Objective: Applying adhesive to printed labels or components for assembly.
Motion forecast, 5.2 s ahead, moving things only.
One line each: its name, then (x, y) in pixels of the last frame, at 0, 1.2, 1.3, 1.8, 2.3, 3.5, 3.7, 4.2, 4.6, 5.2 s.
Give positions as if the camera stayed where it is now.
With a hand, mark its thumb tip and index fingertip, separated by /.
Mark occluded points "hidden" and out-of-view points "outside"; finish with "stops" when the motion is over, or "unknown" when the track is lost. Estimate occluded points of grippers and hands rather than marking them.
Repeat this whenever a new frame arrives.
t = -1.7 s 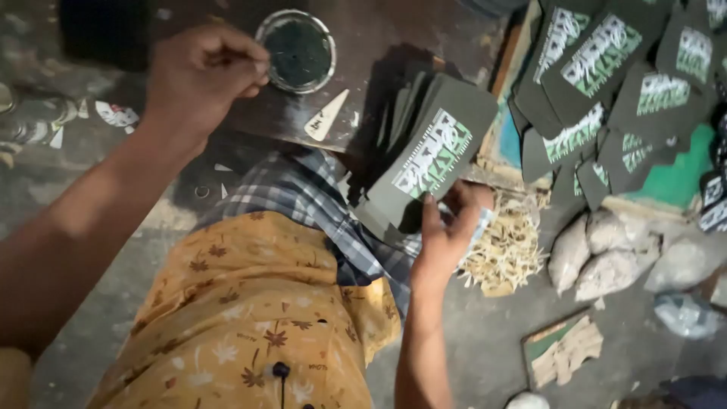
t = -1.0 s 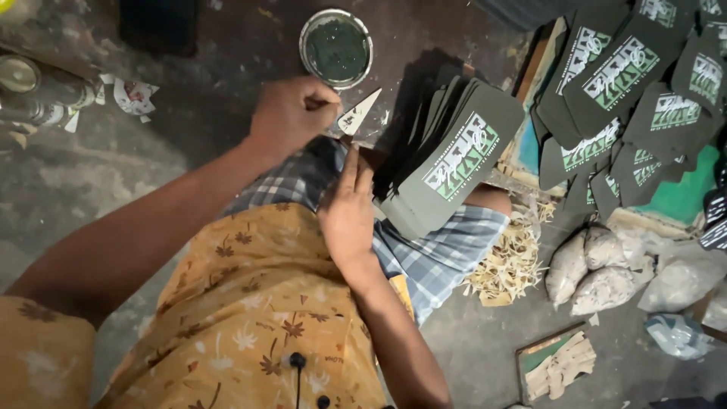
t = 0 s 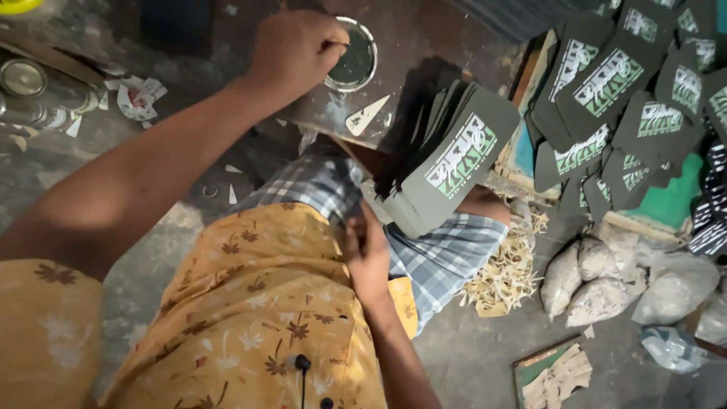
thin applicator stick: (346, 45) (431, 110) (402, 83) (337, 50) (389, 85) (504, 150) (505, 150) (502, 147) (474, 146) (475, 148)
dark green printed label: (459, 156) (445, 157) (443, 157) (447, 158) (453, 167) (460, 178) stops
left hand: (342, 47)/(342, 39) (418, 103)/(425, 90) (394, 70)/(392, 57) (330, 52)/(330, 43) (381, 77)/(377, 69) (497, 149)/(498, 144) (500, 147)/(496, 144) (496, 148)/(497, 142) (468, 146)/(469, 141) (468, 149)/(471, 144)
right hand: (350, 232)/(365, 204) (396, 224)/(432, 200) (400, 225)/(429, 203) (411, 230)/(434, 211) (432, 246)/(441, 229) (416, 240)/(417, 227) stops

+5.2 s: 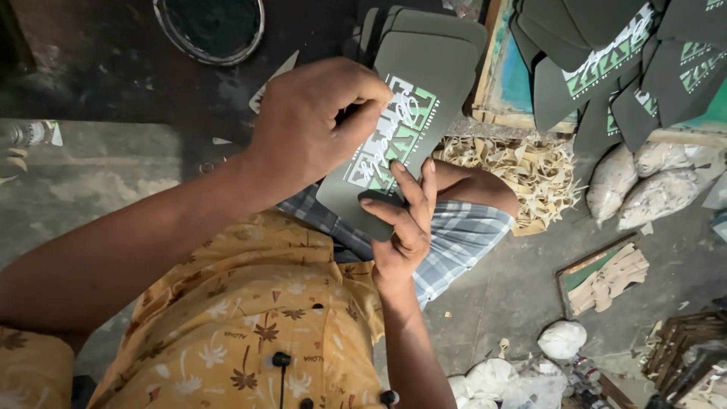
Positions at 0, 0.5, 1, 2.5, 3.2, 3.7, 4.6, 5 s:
thin applicator stick: (390, 100) outside outside (368, 124) (367, 124) (369, 123) (365, 132) (363, 124)
dark green printed label: (395, 134) (401, 141) (395, 140) (389, 122) (389, 125) (391, 122) (390, 124) (404, 98)
left hand: (383, 103)/(381, 97) (191, 7)/(187, 1) outside (360, 125)/(358, 120) (361, 128)/(356, 122) (360, 125)/(356, 122) (359, 135)/(353, 132) (359, 123)/(353, 122)
right hand: (371, 218)/(365, 205) (371, 215)/(367, 207) (369, 216)/(366, 208) (368, 207)/(363, 195) (365, 206)/(362, 195) (364, 205)/(362, 194) (365, 204)/(363, 194) (370, 191)/(357, 163)

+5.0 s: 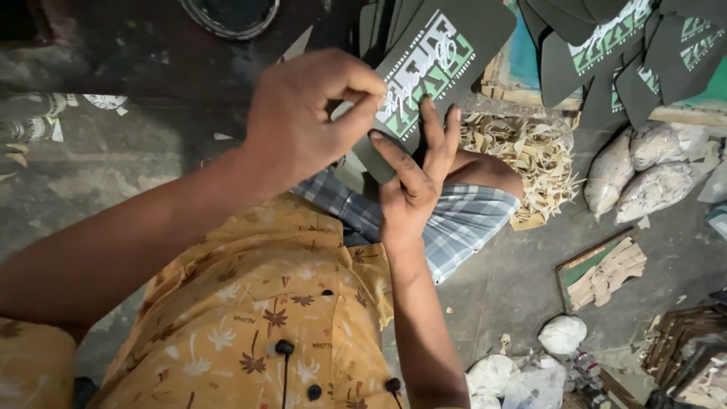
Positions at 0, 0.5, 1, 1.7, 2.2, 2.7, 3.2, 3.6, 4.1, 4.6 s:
thin applicator stick: (385, 95) (385, 95) (389, 99) (388, 97) (304, 39) outside (394, 102) stops
left hand: (380, 95)/(375, 93) (381, 97)/(376, 94) (384, 97)/(379, 94) (383, 97)/(379, 93) outside outside (388, 100)/(381, 97) (389, 96)/(386, 94) (385, 98)/(384, 94) (387, 98)/(382, 98)

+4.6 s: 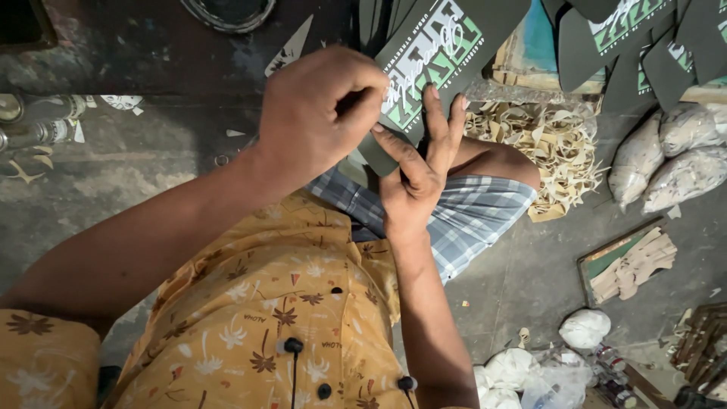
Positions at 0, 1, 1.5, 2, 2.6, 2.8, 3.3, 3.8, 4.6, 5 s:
thin applicator stick: (386, 87) (389, 66) (389, 69) (385, 63) (388, 65) (387, 65) (366, 61) (320, 83) outside outside
dark green printed label: (431, 64) (431, 60) (430, 60) (431, 61) (430, 61) (431, 63) (430, 65) (419, 75) hidden hidden
left hand: (383, 85)/(377, 86) (379, 69)/(374, 70) (384, 65)/(376, 69) (378, 61)/(372, 64) (386, 64)/(375, 65) (384, 65)/(375, 65) (357, 66)/(352, 60) (305, 78)/(302, 68) outside outside
right hand: (384, 158)/(374, 130) (378, 152)/(372, 131) (381, 153)/(373, 130) (377, 150)/(372, 130) (378, 152)/(370, 130) (378, 150)/(371, 130) (413, 167)/(404, 147) (441, 105)/(442, 114) (473, 127)/(485, 112) (412, 143)/(446, 131)

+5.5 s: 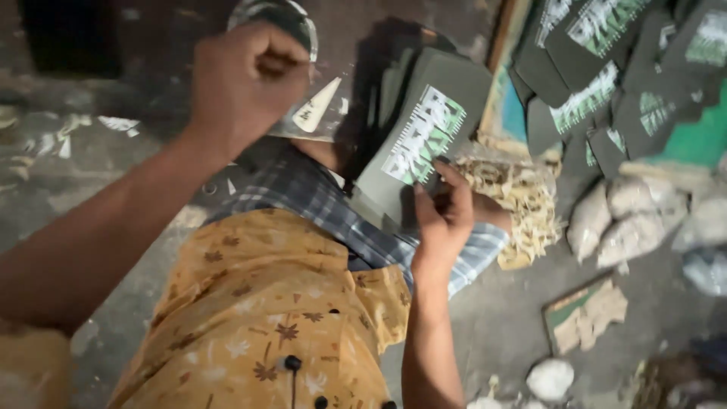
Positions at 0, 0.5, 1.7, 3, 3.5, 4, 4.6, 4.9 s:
thin applicator stick: (309, 66) (416, 130) (415, 131) (416, 127) (415, 133) (336, 56) (280, 40) (277, 38)
left hand: (310, 71)/(304, 63) (411, 133)/(406, 128) (407, 132)/(403, 130) (410, 130)/(407, 127) (407, 131)/(404, 131) (318, 56)/(323, 54) (270, 40)/(266, 39) (269, 45)/(266, 43)

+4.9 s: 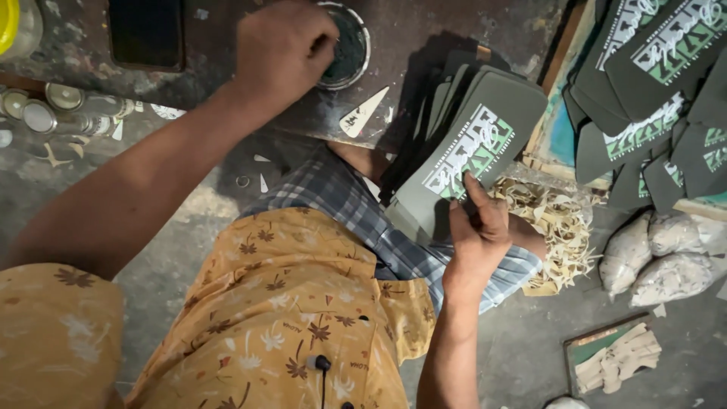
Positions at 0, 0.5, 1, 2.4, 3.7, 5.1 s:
thin applicator stick: (337, 40) (485, 124) (487, 130) (335, 61) (523, 135) (322, 53)
dark green printed label: (469, 153) (464, 156) (470, 156) (466, 165) (469, 165) (473, 139)
left hand: (328, 46)/(326, 43) (484, 121)/(478, 115) (480, 129)/(477, 126) (325, 62)/(322, 61) (517, 136)/(515, 127) (317, 49)/(313, 47)

